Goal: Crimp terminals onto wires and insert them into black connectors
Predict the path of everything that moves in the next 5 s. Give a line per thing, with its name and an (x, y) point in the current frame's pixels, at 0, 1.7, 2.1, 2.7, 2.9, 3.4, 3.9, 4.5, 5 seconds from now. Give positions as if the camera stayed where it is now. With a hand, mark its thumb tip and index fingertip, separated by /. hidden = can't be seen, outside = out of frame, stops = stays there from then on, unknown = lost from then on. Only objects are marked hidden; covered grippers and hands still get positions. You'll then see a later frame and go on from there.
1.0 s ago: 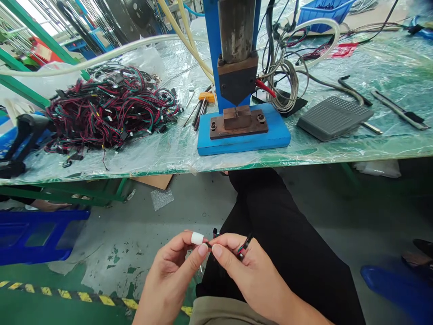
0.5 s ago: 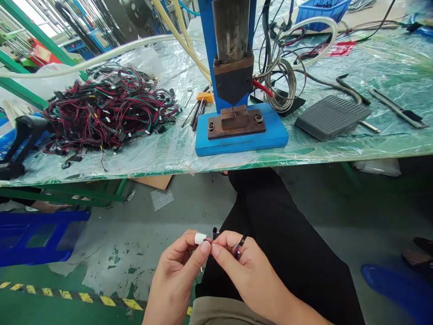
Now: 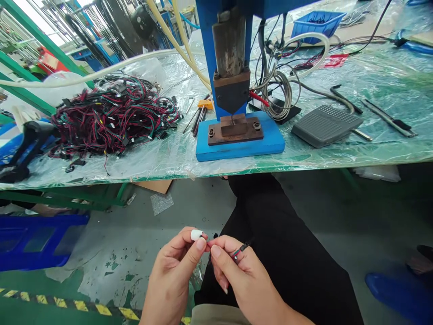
wire harness with black connector: (235, 253) (281, 221) (283, 180) (275, 148) (256, 142) (242, 139) (239, 141) (355, 111) (343, 106)
right hand: (213, 244)/(210, 264) (249, 208)/(240, 222) (248, 165)/(249, 188) (250, 136)/(242, 131) (253, 139)/(236, 123) (250, 141)/(231, 123) (251, 145)/(231, 124) (327, 120)/(322, 116) (326, 118)/(326, 118)

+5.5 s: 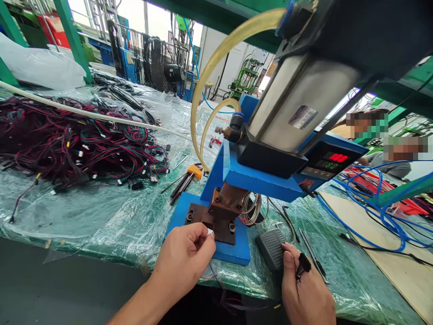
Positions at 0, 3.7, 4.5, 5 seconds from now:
wire harness with black connector: (302, 266) (243, 306) (247, 281) (246, 264)
left hand: (214, 234)/(204, 256) (215, 277)/(206, 295) (226, 296)/(215, 321) (226, 288)/(223, 308)

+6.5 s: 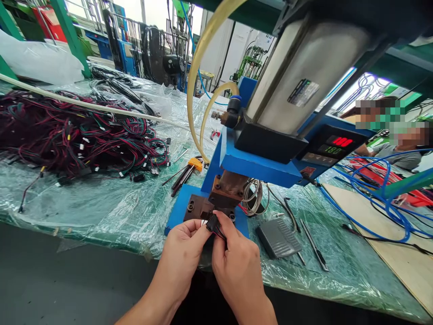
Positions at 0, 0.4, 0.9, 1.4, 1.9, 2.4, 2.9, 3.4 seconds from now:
wire harness with black connector: (216, 229) (217, 235) (300, 262) (296, 254) (296, 254) (296, 254) (296, 258) (270, 265)
left hand: (221, 222)/(216, 234) (219, 222)/(214, 237) (216, 222)/(208, 239) (217, 222)/(208, 238) (218, 221)/(207, 239) (217, 223)/(206, 240) (217, 223)/(207, 239) (222, 222)/(211, 235)
right hand: (223, 233)/(215, 212) (222, 240)/(216, 213) (280, 253)/(277, 238) (282, 247)/(283, 236) (283, 248)/(284, 237) (281, 248)/(282, 238) (281, 252)/(283, 237) unknown

